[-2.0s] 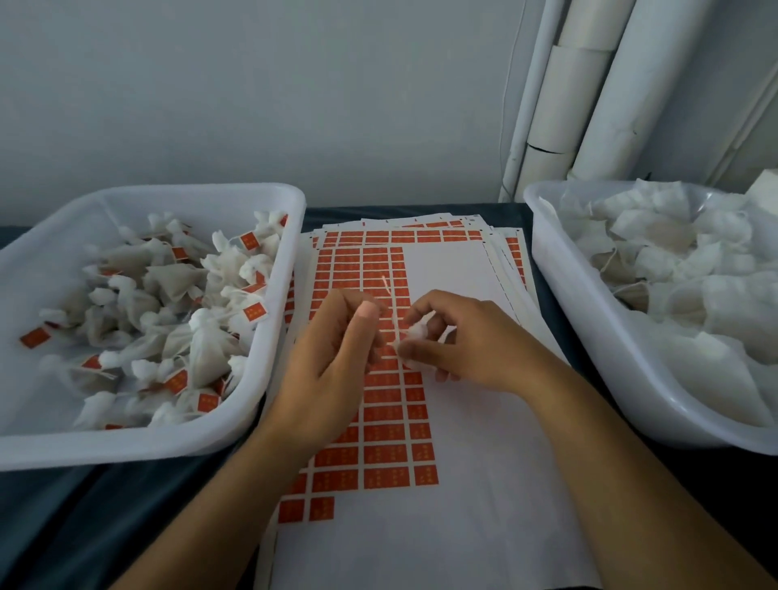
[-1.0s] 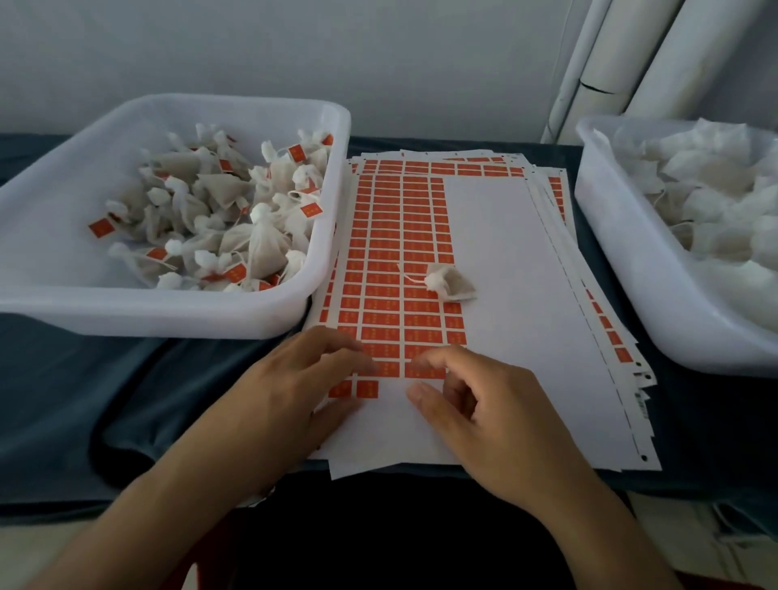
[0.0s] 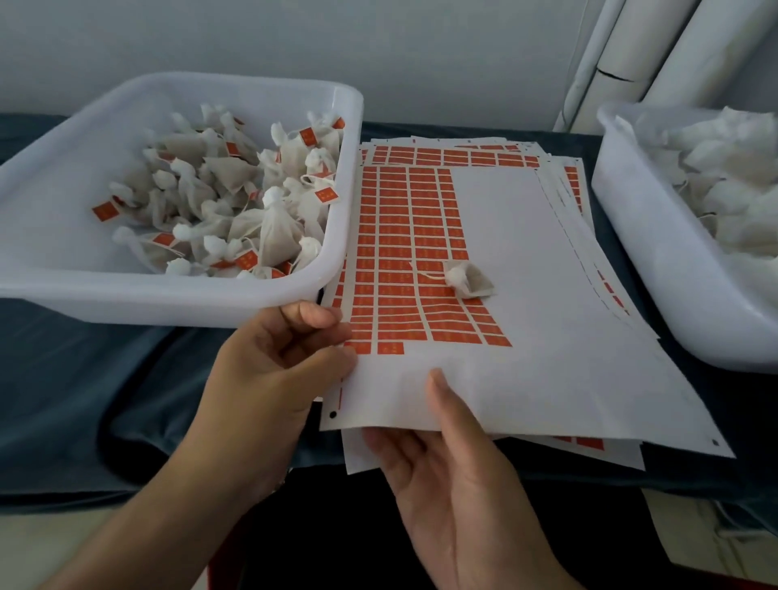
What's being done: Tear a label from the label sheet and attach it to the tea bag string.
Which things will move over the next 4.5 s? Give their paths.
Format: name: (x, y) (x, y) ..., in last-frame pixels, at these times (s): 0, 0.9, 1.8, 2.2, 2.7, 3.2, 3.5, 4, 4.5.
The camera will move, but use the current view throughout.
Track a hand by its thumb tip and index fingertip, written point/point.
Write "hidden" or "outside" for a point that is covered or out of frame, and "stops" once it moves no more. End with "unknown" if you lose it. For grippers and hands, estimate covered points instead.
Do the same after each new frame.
orange label: (376, 348) hidden (398, 356) (400, 359) (394, 351) (379, 334) (394, 302) (506, 230) (496, 185)
left hand: (351, 356)/(329, 327) (413, 370)/(399, 356) (430, 394)/(411, 342) (407, 375)/(404, 352) (403, 352)/(394, 355) (374, 327)/(357, 334) (382, 293)/(360, 304) (505, 220)/(484, 222) (495, 181)/(474, 188)
right hand: (432, 360)/(425, 335) (465, 357)/(447, 337) (461, 351)/(450, 340) (457, 353)/(450, 342) (452, 357)/(451, 344) (451, 369)/(443, 360) (435, 368)/(395, 377) (574, 170)/(518, 197) (508, 152)/(488, 185)

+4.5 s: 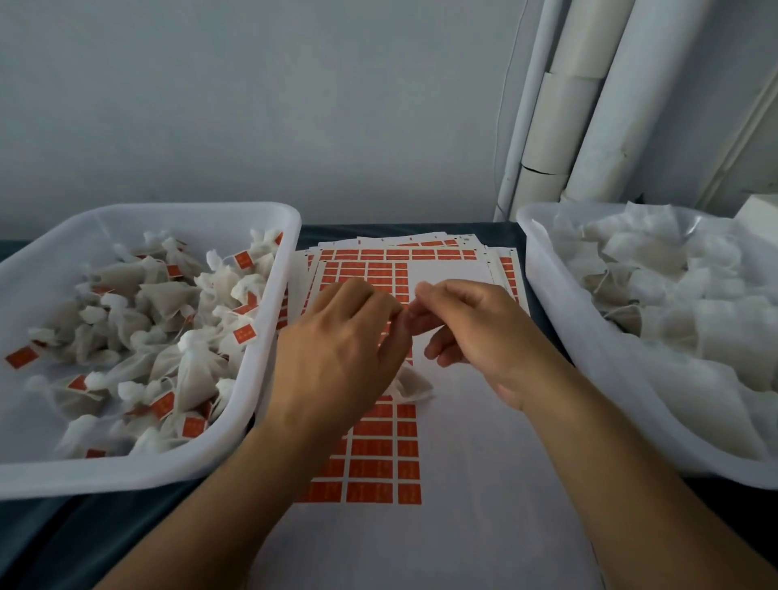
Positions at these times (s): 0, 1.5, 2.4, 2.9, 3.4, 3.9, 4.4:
white tea bag with string (first): (411, 384) (395, 372) (397, 395) (395, 396) (396, 399) (389, 379) (375, 368)
orange label: (410, 314) (417, 309) (385, 342) (386, 342) (384, 342) (400, 326) (410, 318)
left hand: (406, 313)/(392, 315) (382, 331)/(384, 313) (391, 350)/(398, 310) (379, 338)/(389, 305) (383, 341)/(384, 299) (404, 348)/(397, 322) (410, 333)/(395, 303)
right hand: (419, 281)/(405, 310) (432, 303)/(433, 289) (397, 327)/(398, 309) (388, 333)/(395, 301) (389, 336)/(389, 334) (407, 312)/(407, 306) (416, 299)/(438, 287)

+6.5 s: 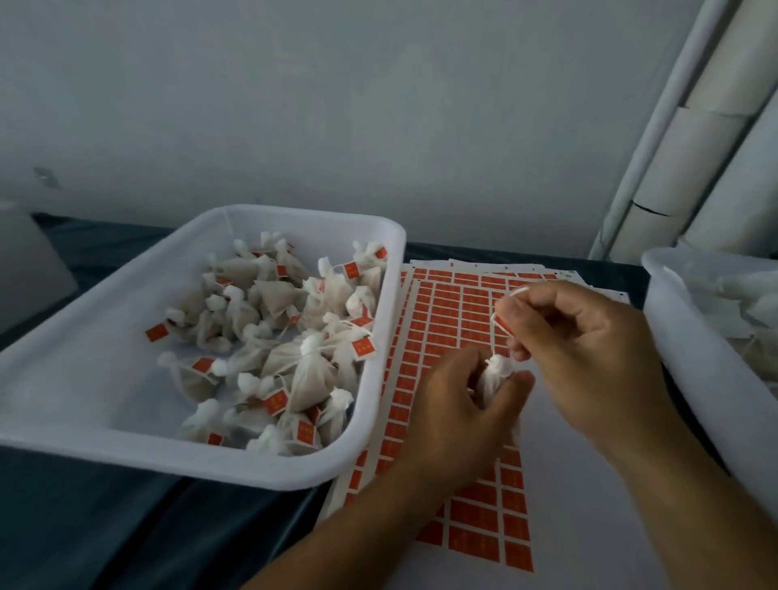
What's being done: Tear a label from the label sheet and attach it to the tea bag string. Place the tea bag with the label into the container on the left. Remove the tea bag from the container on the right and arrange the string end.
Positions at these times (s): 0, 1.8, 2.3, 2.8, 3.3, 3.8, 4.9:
white tea bag with string (first): (496, 383) hidden hidden hidden hidden hidden (233, 398)
orange label: (504, 322) hidden hidden hidden hidden hidden (196, 396)
white tea bag with string (second): hidden hidden hidden hidden hidden outside (508, 382)

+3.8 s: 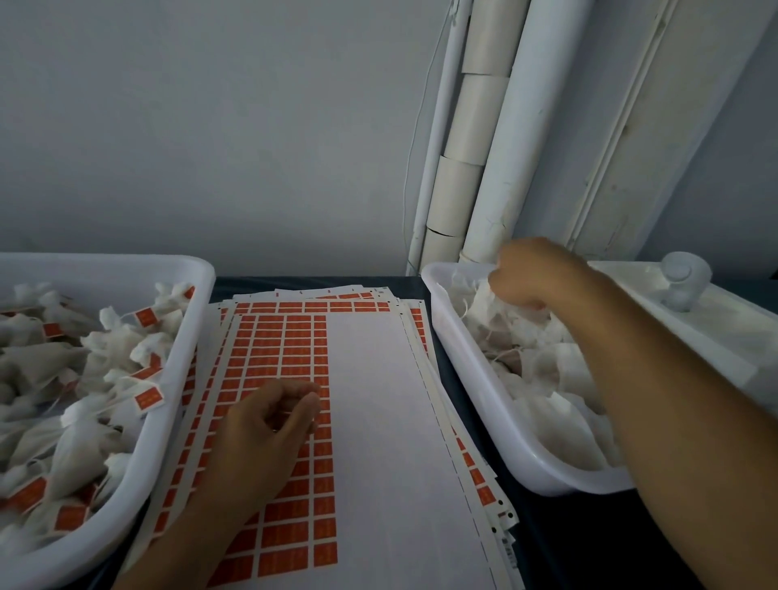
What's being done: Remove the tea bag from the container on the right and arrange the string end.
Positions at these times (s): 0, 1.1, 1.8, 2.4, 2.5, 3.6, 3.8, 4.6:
white tea bag with string (second): (489, 304) (309, 398) (309, 407) (312, 412) (311, 415) (304, 379) (289, 374) (271, 377)
left hand: (314, 395)/(317, 391) (289, 384)/(304, 385) (324, 385)/(318, 370) (336, 416)/(325, 408) (336, 417)/(325, 400) unknown
right hand: (508, 278)/(514, 289) (327, 356)/(319, 390) (333, 353)/(324, 389) (364, 327)/(359, 360) (352, 332)/(340, 365) (282, 395)/(277, 423) (273, 412)/(271, 435) (313, 368)/(304, 405)

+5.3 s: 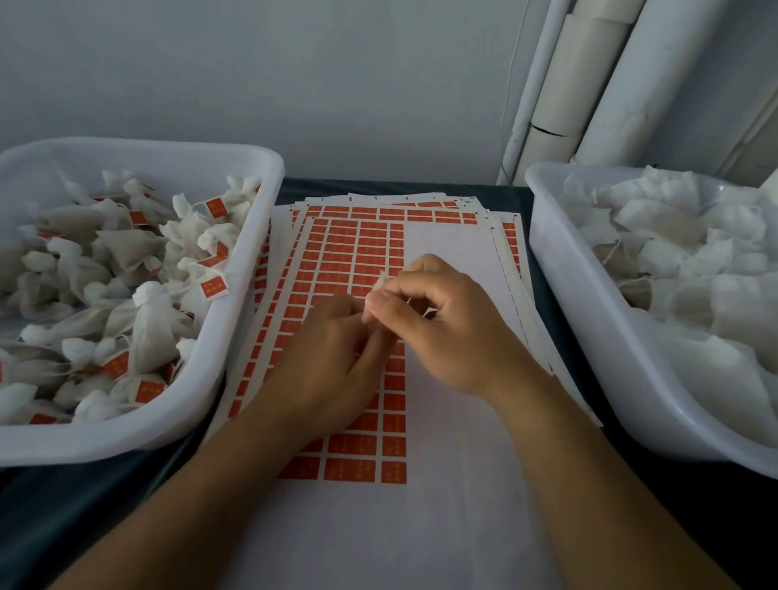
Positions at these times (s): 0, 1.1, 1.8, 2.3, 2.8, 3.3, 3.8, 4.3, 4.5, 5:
white tea bag with string (second): (379, 290) (364, 329) (366, 327) (367, 323) (382, 299) (374, 306) (370, 308) (380, 315) (381, 316) (385, 336)
left hand: (390, 311)/(394, 341) (347, 296)/(388, 339) (333, 292)/(369, 314) (325, 259)/(388, 310) (386, 310)/(410, 317) (370, 282)/(378, 293) (366, 277)/(373, 295) (374, 282)/(364, 275) (367, 291)/(367, 275) (370, 306)/(364, 294)
right hand: (369, 289)/(359, 312) (376, 314)/(369, 309) (356, 333)/(350, 301) (351, 319)/(350, 305) (377, 285)/(371, 285) (385, 275)/(372, 289) (386, 278)/(364, 290) (387, 279)/(363, 300) (390, 280)/(365, 301) (391, 294)/(372, 320)

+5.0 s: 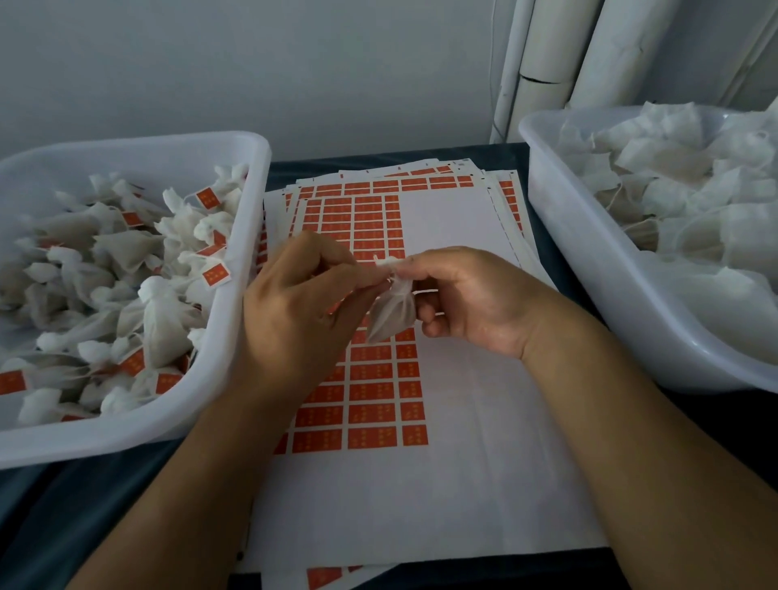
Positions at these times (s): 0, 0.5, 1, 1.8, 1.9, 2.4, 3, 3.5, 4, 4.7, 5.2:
white tea bag with string (second): (391, 305) (398, 314) (397, 300) (393, 298) (392, 296) (376, 285) (378, 282) (377, 287) (377, 285) (370, 311) (380, 328)
left hand: (373, 276)/(365, 265) (389, 276)/(369, 276) (372, 271)/(369, 277) (368, 266)/(373, 293) (362, 262)/(372, 291) (343, 250)/(362, 269) (326, 243)/(351, 260) (314, 239)/(333, 254) (308, 235)/(329, 248) (325, 241)/(347, 266) (312, 246)/(321, 230)
right hand: (393, 263)/(377, 292) (389, 275)/(387, 299) (395, 255)/(387, 288) (391, 251)/(384, 278) (389, 250)/(385, 278) (361, 285)/(363, 251) (365, 276)/(368, 251) (359, 276)/(371, 257) (358, 280)/(360, 251) (352, 306)/(365, 289) (362, 324)/(354, 273)

